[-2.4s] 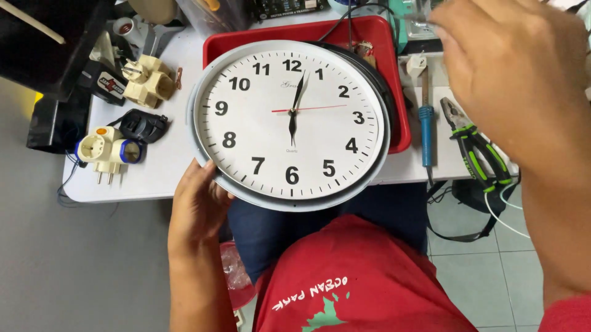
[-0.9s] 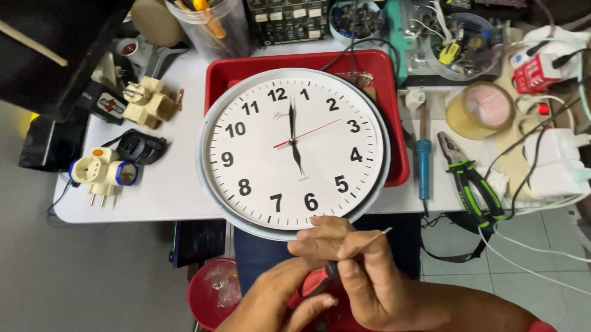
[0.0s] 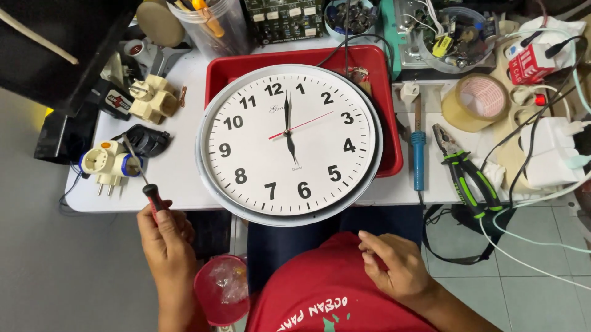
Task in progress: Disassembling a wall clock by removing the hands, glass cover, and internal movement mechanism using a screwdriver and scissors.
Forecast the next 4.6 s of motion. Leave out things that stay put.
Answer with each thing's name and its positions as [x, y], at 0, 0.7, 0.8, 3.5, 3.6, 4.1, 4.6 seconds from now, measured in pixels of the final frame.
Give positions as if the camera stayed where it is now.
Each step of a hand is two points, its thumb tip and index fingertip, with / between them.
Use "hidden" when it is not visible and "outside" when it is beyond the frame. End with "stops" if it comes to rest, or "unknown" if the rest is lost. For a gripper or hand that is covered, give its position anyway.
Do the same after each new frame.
white round wall clock: [289, 142] [289, 142] [289, 142] [289, 142] [289, 142] [297, 140] [291, 124]
red-handled screwdriver: [151, 191] [190, 158] [191, 151] hidden hidden hidden hidden
black-handled scissors: hidden hidden hidden hidden [335, 10] [419, 146] [391, 177]
left hand: [160, 212]/[170, 206] [195, 173]/[183, 163] [198, 168]/[179, 155] [204, 89]/[196, 84] [221, 80]/[211, 80] [245, 78]/[229, 80] [223, 53]/[205, 69]
right hand: [364, 256]/[363, 234] [354, 260]/[349, 242] [360, 270]/[357, 249] unknown

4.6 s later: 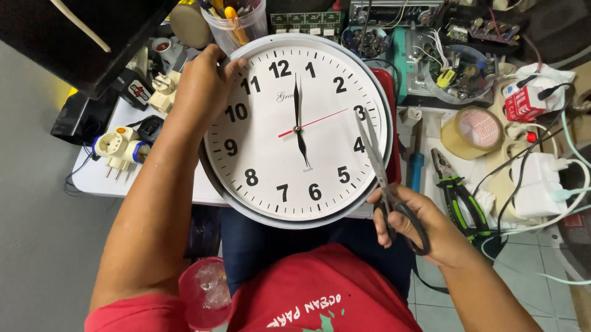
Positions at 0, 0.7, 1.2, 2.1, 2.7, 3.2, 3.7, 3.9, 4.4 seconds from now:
white round wall clock: [297, 130] [301, 123] [303, 124] [304, 126] [302, 126] [303, 127] [294, 129] [289, 128] [265, 127]
black-handled scissors: [385, 189] [379, 184] [375, 179] [373, 172] [372, 171] [373, 170] [431, 159] [458, 158] [433, 190]
left hand: [242, 59]/[224, 71] [238, 50]/[219, 60] [243, 51]/[227, 59] [246, 53]/[229, 62] [246, 53]/[229, 63] [246, 53]/[228, 64] [237, 54]/[219, 57] [230, 55]/[211, 69] [206, 55]/[188, 67]
right hand: [390, 216]/[370, 203] [371, 203]/[367, 203] [365, 195]/[363, 197] [362, 185]/[361, 189] [360, 185]/[363, 189] [362, 183]/[365, 187] [411, 180]/[410, 167] [435, 181]/[432, 165] [436, 202]/[435, 168]

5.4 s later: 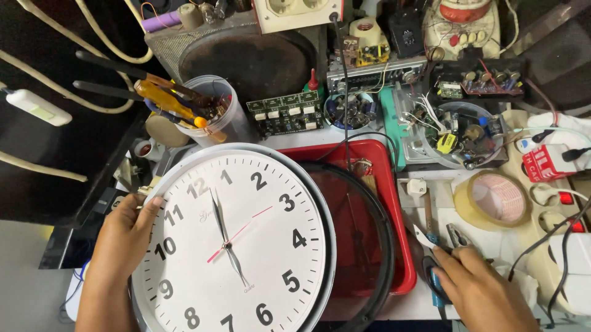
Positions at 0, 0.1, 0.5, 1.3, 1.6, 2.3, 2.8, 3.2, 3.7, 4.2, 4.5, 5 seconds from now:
white round wall clock: [231, 247] [232, 245] [227, 246] [229, 185] [195, 180] [264, 217] [295, 193] [293, 223] [290, 263] [291, 225] [299, 228] [295, 259]
left hand: [157, 198]/[159, 209] [158, 196]/[159, 209] [144, 185]/[131, 204] [144, 76]/[124, 102] [77, 112]/[26, 117] [142, 180]/[126, 202] [113, 221]/[161, 202] [211, 268]/[232, 242] [172, 284]/[217, 263] [211, 280]/[229, 268] [228, 297]/[237, 285] outside/[243, 309]
right hand: [438, 275]/[437, 249] [439, 273]/[439, 249] outside/[378, 278] [278, 271]/[271, 250] [338, 244]/[339, 214] [420, 232]/[361, 179] [432, 223]/[392, 182] [409, 227]/[381, 213] [427, 256]/[383, 235] [439, 263]/[450, 227] [380, 252]/[370, 235] [432, 264]/[415, 231]

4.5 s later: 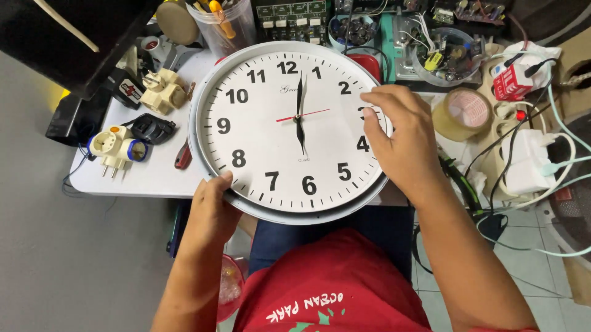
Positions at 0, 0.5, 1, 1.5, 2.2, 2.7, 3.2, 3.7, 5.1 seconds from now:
white round wall clock: [295, 128] [293, 134] [306, 109] [313, 109] [342, 90] [330, 91] [328, 92] [327, 92] [321, 98]
left hand: [226, 179]/[234, 175] [232, 204]/[240, 185] [252, 193]/[257, 173] [257, 190]/[262, 175] [260, 138]/[277, 130] [255, 144]/[270, 132] [255, 145]/[268, 128] [255, 144]/[271, 132] [234, 125]/[257, 123]
right hand: [369, 111]/[362, 99] [408, 128]/[398, 111] [427, 112]/[404, 98] [428, 115]/[411, 101] [442, 113]/[454, 87] [384, 126]/[376, 100] [381, 125]/[374, 99] [388, 126]/[386, 98] [427, 105]/[433, 71]

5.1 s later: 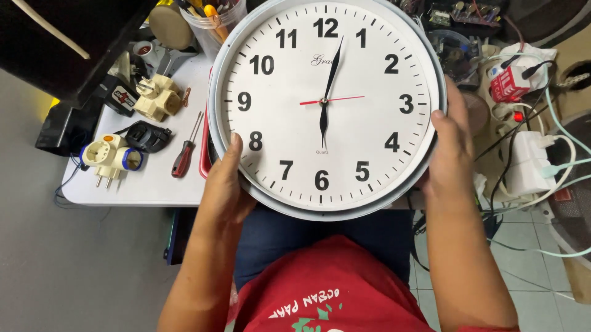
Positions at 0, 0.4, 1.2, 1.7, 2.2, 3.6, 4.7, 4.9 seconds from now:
white round wall clock: [325, 104] [322, 107] [334, 111] [335, 117] [438, 111] [466, 91] [307, 123] [298, 131]
black-rimmed glass clock cover: [299, 200] [299, 200] [299, 200] [299, 200] [299, 200] [279, 129] [89, 130] [89, 133]
left hand: [236, 134]/[259, 129] [209, 119]/[239, 106] [217, 129]/[242, 110] [239, 155]/[264, 142] [260, 181]/[270, 168] [246, 195]/[250, 181] [105, 246]/[89, 223] [107, 243]/[94, 219]
right hand: [435, 110]/[439, 75] [444, 88]/[420, 65] [449, 86]/[438, 97] [449, 102]/[422, 89] [548, 136]/[516, 99] [582, 156]/[565, 101] [375, 110]/[372, 89] [364, 116]/[360, 101]

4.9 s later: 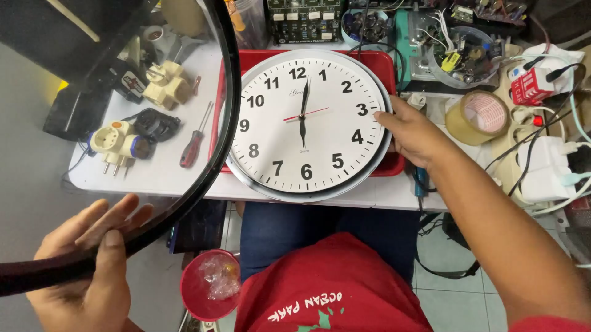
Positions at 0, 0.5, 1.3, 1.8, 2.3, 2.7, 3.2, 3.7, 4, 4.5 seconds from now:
white round wall clock: [306, 124] [298, 134] stops
black-rimmed glass clock cover: [97, 120] [96, 121] [100, 128] [91, 137] [90, 139] [93, 138] stops
left hand: [111, 231]/[99, 206] [114, 229]/[103, 202] [106, 231]/[94, 204] [102, 235]/[88, 211] [104, 235]/[89, 212] [108, 234]/[94, 211] stops
right hand: [375, 113]/[371, 97] [375, 111]/[375, 113] [382, 111]/[368, 106] [345, 115]/[327, 113] [340, 133]/[322, 134] [335, 138]/[316, 139] [339, 122]/[322, 121] [336, 112]/[320, 108] [334, 112]/[314, 106] [337, 118]/[327, 126]

